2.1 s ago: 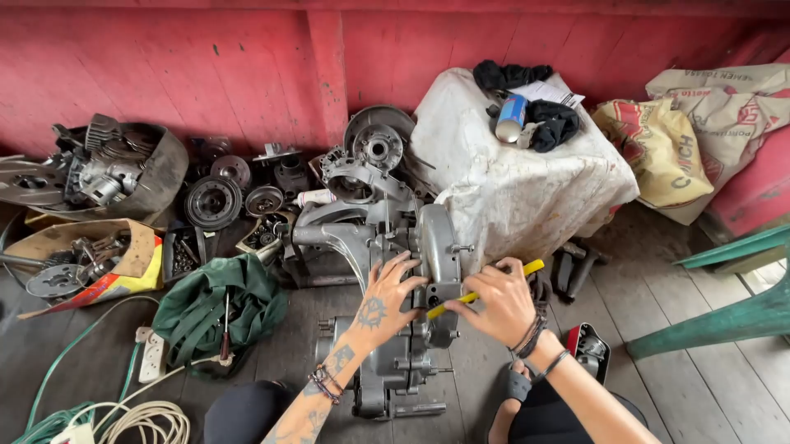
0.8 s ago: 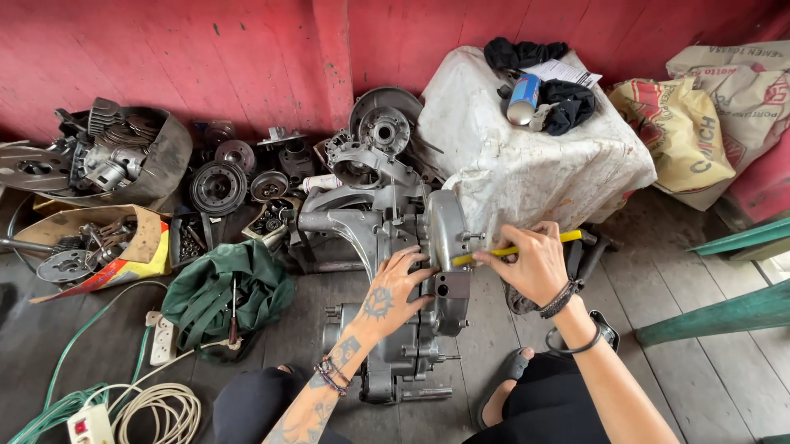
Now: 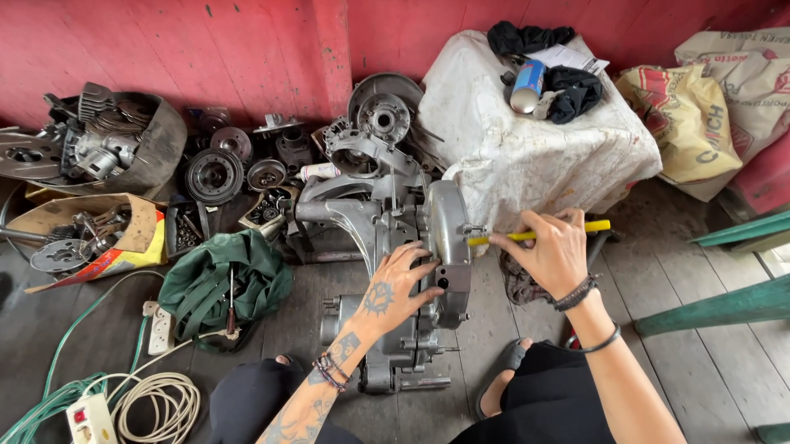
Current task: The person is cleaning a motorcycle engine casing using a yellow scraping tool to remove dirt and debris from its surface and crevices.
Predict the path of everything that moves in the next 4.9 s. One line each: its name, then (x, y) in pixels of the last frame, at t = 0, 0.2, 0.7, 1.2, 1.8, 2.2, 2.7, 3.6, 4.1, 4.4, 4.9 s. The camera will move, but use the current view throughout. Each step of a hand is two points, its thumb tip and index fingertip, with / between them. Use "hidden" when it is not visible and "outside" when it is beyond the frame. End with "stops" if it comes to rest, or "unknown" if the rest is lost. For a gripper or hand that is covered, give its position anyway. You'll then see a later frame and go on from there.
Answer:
yellow-handled wire brush: (537, 234) (526, 248) (526, 252) (455, 281) (424, 243) (417, 245) (412, 292) (417, 269) (415, 250) (413, 278) (414, 276)
left hand: (443, 289)/(435, 266) (444, 290)/(435, 267) (441, 289)/(435, 265) (457, 294)/(458, 290) (417, 245)/(426, 219) (411, 250)/(419, 220) (418, 277)/(422, 244) (422, 237)/(436, 231) (418, 222)/(427, 211) (418, 248)/(429, 234) (421, 247)/(427, 268)
right hand: (492, 237)/(522, 237) (486, 258)/(513, 255) (485, 262)/(513, 258) (459, 302)/(460, 287) (494, 288)/(495, 268) (490, 289)/(490, 273) (490, 296)/(488, 281) (463, 298)/(476, 295) (460, 297)/(476, 297) (460, 296)/(470, 294) (461, 296)/(468, 294)

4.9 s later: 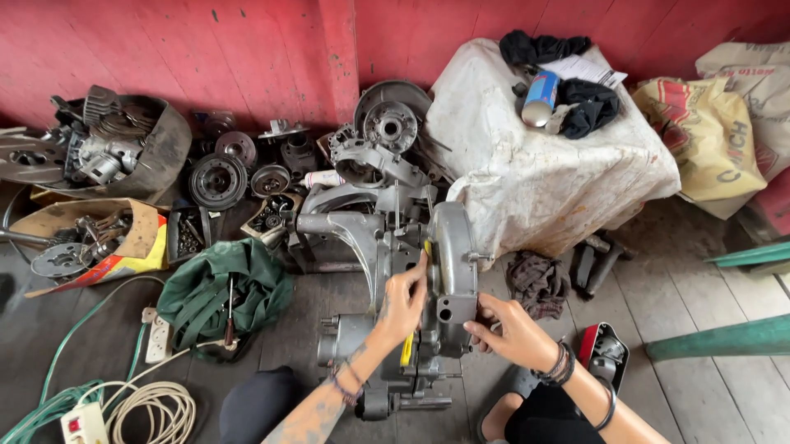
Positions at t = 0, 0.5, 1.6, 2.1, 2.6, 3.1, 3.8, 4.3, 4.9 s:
yellow-handled wire brush: (416, 305) (418, 314) (416, 267) (418, 274) (418, 294) (417, 313) (413, 309) (398, 282) (414, 291)
left hand: (425, 273)/(430, 295) (426, 286)/(432, 306) (427, 242)/(435, 259) (424, 250)/(434, 232) (425, 265)/(432, 283) (422, 287)/(438, 279) (422, 312)/(433, 288) (409, 289)/(401, 248) (403, 270)/(413, 237)
right hand: (465, 327)/(473, 324) (466, 329)/(467, 323) (465, 326)/(462, 317) (464, 326)/(459, 312) (465, 326)/(468, 324) (465, 327)/(458, 315) (471, 335)/(479, 339) (501, 315)/(499, 308) (423, 320)/(408, 308)

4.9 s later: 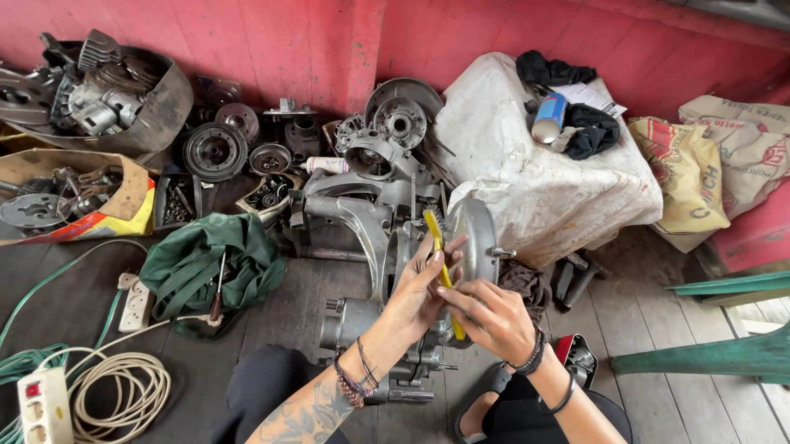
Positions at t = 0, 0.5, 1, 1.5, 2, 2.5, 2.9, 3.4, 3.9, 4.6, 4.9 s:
yellow-handled wire brush: (446, 276) (481, 273) (466, 258) (461, 245) (460, 233) (445, 242) (476, 208) (492, 209) (495, 213) (457, 213) (462, 202)
left hand: (442, 254)/(445, 226) (451, 250)/(458, 250) (422, 286)/(414, 228) (423, 295)/(428, 234) (421, 297)/(424, 229) (427, 293)/(423, 228) stops
right hand: (450, 305)/(441, 291) (486, 285)/(477, 275) (457, 263)/(457, 259) (446, 251)/(456, 254) (446, 244)/(462, 254) (435, 253)/(456, 265) (460, 203)/(461, 217) (480, 199)/(478, 215) (489, 210)/(484, 218) (446, 223)/(462, 230) (446, 208)/(464, 222)

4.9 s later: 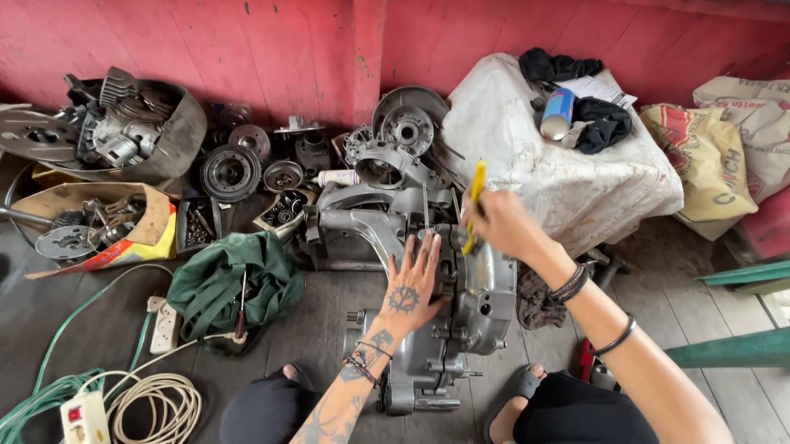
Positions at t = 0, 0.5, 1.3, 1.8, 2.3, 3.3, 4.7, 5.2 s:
yellow-handled wire brush: (474, 207) (475, 206) (452, 234) (454, 231) (448, 219) (589, 260) (564, 277) (561, 269)
grey motorcycle engine casing: (428, 295) (430, 297) (431, 299) (429, 297) (429, 296) (438, 300) (450, 295) (447, 295)
left hand: (448, 298)/(439, 236) (449, 300)/(440, 236) (449, 299)/(439, 237) (449, 298)/(440, 237) (448, 302)/(438, 241) (451, 283)/(454, 248) (491, 321)/(480, 288) (477, 311)/(465, 289)
right hand: (458, 215)/(477, 227) (459, 207)/(471, 220) (441, 239)/(455, 250) (443, 238)/(455, 250) (439, 228)/(454, 239) (595, 275)/(583, 257) (547, 262)/(562, 282) (542, 253)/(558, 269)

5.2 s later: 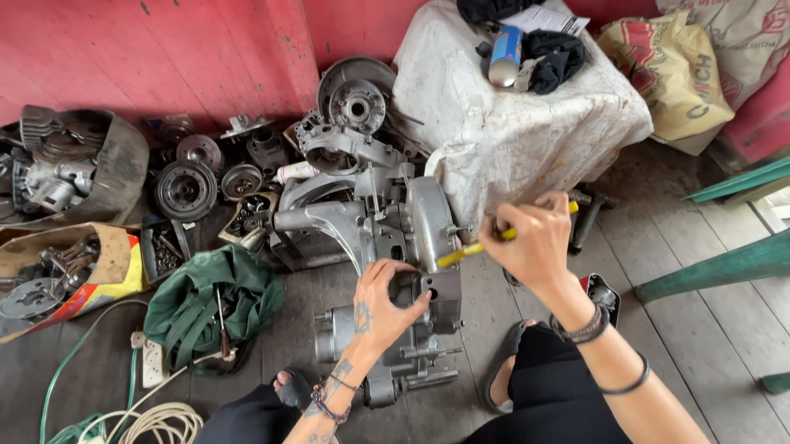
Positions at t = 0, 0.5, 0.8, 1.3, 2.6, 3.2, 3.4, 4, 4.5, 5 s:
yellow-handled wire brush: (507, 234) (522, 243) (510, 250) (522, 235) (501, 244) (515, 231) (509, 244) (501, 262) (506, 250) (509, 253)
left hand: (428, 295)/(414, 274) (430, 293)/(386, 238) (437, 297)/(389, 238) (433, 294)/(376, 230) stops
right hand: (486, 220)/(504, 236) (504, 227)/(521, 246) (494, 232)/(512, 254) (504, 218)/(521, 237) (489, 230)/(503, 248) (502, 218)/(514, 233) (493, 236)/(500, 247) (484, 254)/(489, 262) (491, 234)/(497, 250) (493, 237)/(501, 254)

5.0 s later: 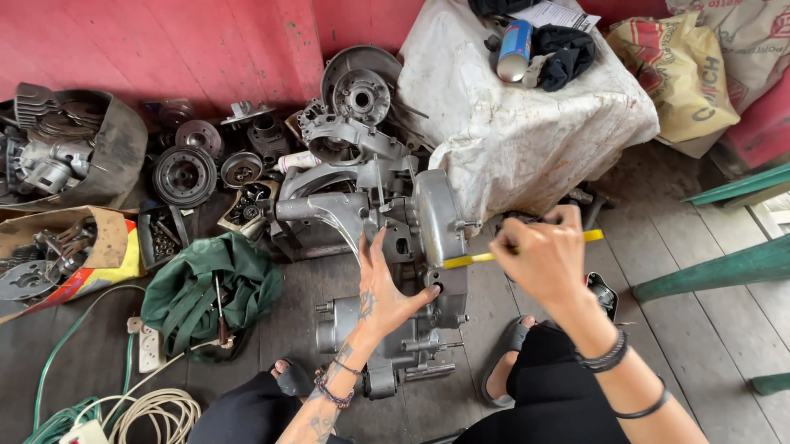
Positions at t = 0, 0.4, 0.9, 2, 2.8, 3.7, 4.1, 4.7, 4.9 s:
yellow-handled wire brush: (521, 249) (544, 230) (533, 253) (526, 220) (484, 174) (449, 153) (478, 147) (513, 154) (511, 167)
right hand: (505, 233)/(512, 250) (549, 210)/(561, 224) (553, 263)/(529, 261) (518, 216)/(509, 220) (481, 177)/(480, 178) (437, 154)/(434, 154) (469, 143)/(468, 141) (509, 146)/(510, 144) (507, 160)/(509, 159)

